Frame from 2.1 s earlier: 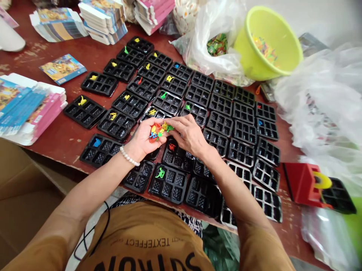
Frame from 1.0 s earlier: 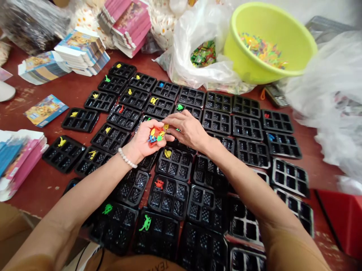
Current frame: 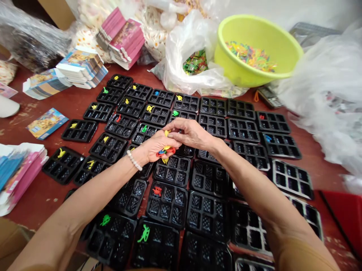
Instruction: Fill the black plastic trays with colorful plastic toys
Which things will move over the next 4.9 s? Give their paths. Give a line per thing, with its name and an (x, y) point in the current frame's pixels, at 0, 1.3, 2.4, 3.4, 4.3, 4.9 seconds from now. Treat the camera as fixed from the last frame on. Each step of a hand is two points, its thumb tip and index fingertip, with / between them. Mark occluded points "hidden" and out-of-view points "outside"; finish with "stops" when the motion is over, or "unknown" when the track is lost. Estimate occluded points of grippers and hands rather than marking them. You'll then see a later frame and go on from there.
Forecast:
handful of colorful plastic animal toys: (166, 151) (161, 147) (171, 163) (183, 168) (187, 184) (175, 183)
yellow plastic toy: (166, 133) (203, 102) stops
red plastic toy: hidden (190, 171) (205, 119) (202, 121) stops
red plastic toy: hidden hidden hidden hidden (187, 180) (198, 171)
blue plastic toy: (161, 152) (156, 150) (166, 165) (177, 169) (176, 175) (175, 179)
left hand: (182, 146)/(178, 137) (174, 135)/(177, 133) (183, 152)/(189, 146) (191, 157)/(195, 157) (198, 169)/(197, 175) (186, 173)/(187, 175)
right hand: (168, 135)/(162, 134) (195, 159)/(191, 156) (210, 120)/(207, 119) (206, 147)/(202, 141) (192, 203)/(185, 198) (204, 167)/(199, 162)

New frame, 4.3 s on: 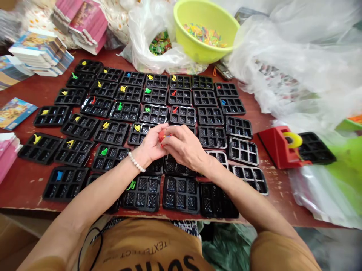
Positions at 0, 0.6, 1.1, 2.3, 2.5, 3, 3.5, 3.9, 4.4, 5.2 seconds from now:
handful of colorful plastic animal toys: (162, 138) (153, 138) (162, 149) (148, 164) (138, 165) (171, 185) (179, 178) (184, 186) (178, 170) (182, 172)
red plastic toy: (162, 135) (173, 132) hidden (172, 132) stops
red plastic toy: hidden hidden hidden (174, 154) (171, 180) hidden hidden hidden (170, 187) (170, 187)
blue plastic toy: (154, 135) (153, 137) (164, 146) (156, 151) (147, 151) (187, 168) (202, 189) (204, 190) stops
green plastic toy: hidden hidden hidden (152, 164) (142, 164) (173, 184) (183, 180) (188, 186) (207, 160) hidden
left hand: (170, 126)/(168, 127) (161, 130)/(161, 129) (170, 134)/(170, 137) (153, 162)/(159, 149) (147, 162)/(149, 151) (187, 182)/(187, 177) (185, 173)/(194, 164) (195, 180)/(202, 174) (185, 166)/(187, 157) (187, 160)/(194, 158)
right hand: (164, 144)/(161, 145) (176, 126)/(173, 124) (168, 141)/(165, 139) (177, 156)/(170, 154) (174, 177)/(166, 176) (189, 180)/(181, 172) (208, 197)/(204, 187) (190, 193)/(187, 181) (209, 163)/(207, 159) (193, 166)/(186, 158)

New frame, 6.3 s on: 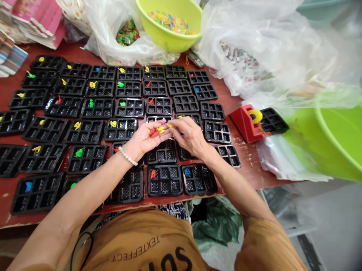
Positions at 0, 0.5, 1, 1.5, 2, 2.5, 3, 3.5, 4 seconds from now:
handful of colorful plastic animal toys: (158, 131) (156, 116) (155, 116) (153, 105) (146, 99) (149, 99) (146, 98) (168, 119) (184, 119)
yellow plastic toy: (171, 126) (175, 111) (179, 100) stops
yellow plastic toy: hidden (161, 116) (160, 115) (174, 79) stops
orange plastic toy: hidden hidden hidden (156, 106) (152, 102) (168, 68) stops
red plastic toy: hidden hidden hidden hidden hidden hidden hidden (170, 117) (207, 102)
left hand: (163, 127)/(166, 119) (160, 108)/(165, 103) (164, 110)/(167, 101) (158, 97)/(162, 93) (153, 92)/(159, 87) (154, 95)/(156, 87) (146, 88)/(152, 84) (174, 115)/(183, 107) (188, 117)/(191, 106)
right hand: (172, 127)/(167, 122) (170, 104)/(165, 102) (164, 110)/(160, 112) (177, 78)/(175, 78) (156, 98)/(150, 98) (167, 66)/(169, 71) (151, 84)/(149, 84) (175, 118)/(173, 119) (208, 102)/(206, 104)

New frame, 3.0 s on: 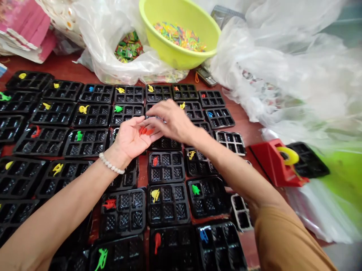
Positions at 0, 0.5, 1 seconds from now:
handful of colorful plastic animal toys: (146, 131) (175, 162) (196, 163)
red plastic toy: hidden (178, 163) (223, 138)
left hand: (146, 119)/(154, 114) (184, 160)/(194, 145) (202, 164)/(204, 143)
right hand: (153, 114)/(150, 112) (185, 168)/(181, 166) (225, 138)/(222, 140)

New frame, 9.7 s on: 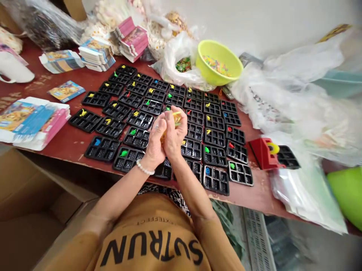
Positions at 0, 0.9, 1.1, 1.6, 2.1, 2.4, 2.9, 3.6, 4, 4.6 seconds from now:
handful of yellow and orange plastic pieces: (176, 120) (164, 136) (158, 136) (127, 146) (120, 148) (102, 150) (92, 151) (69, 151) (66, 152) (103, 150)
black plastic tray with red toy: hidden (165, 147) (165, 147) (162, 143) (158, 142) (155, 143) (157, 145) (161, 144) (162, 143) (143, 142)
left hand: (168, 117)/(170, 114) (165, 124)/(168, 126) (161, 125)/(163, 125) (133, 133)/(136, 133) (122, 137)/(126, 136) (106, 138)/(108, 137) (94, 139)/(95, 137) (66, 140)/(75, 128) (64, 141)/(68, 134) (107, 137)/(107, 136)
right hand: (169, 112)/(170, 106) (169, 112)/(168, 107) (178, 121)/(178, 118) (171, 138)/(169, 135) (153, 137)/(153, 135) (152, 136)/(153, 140) (152, 136)/(153, 137) (151, 132)/(153, 133) (154, 132)/(153, 130) (109, 140)/(106, 136)

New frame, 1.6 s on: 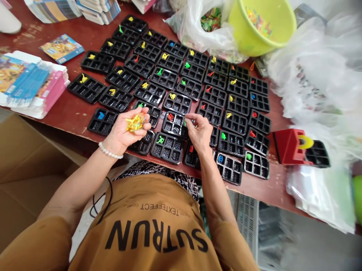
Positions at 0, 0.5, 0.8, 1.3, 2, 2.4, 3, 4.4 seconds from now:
handful of yellow and orange plastic pieces: (135, 123) (126, 125) (107, 126) (96, 126) (71, 124) (68, 124) (108, 126) (124, 127)
black plastic tray with red toy: (175, 124) (170, 122) (166, 123) (168, 126) (173, 125) (174, 124) (155, 120) (155, 120)
left hand: (142, 108)/(145, 109) (130, 113)/(134, 111) (111, 112)/(113, 111) (98, 112)/(98, 110) (67, 111)/(74, 97) (65, 111)/(67, 104) (111, 111)/(112, 109) (129, 115)/(128, 113)
right hand: (186, 118)/(184, 115) (164, 116)/(164, 114) (163, 115)/(164, 120) (162, 114)/(163, 116) (162, 110)/(164, 112) (165, 110)/(164, 108) (114, 115)/(110, 110) (129, 129)/(120, 127)

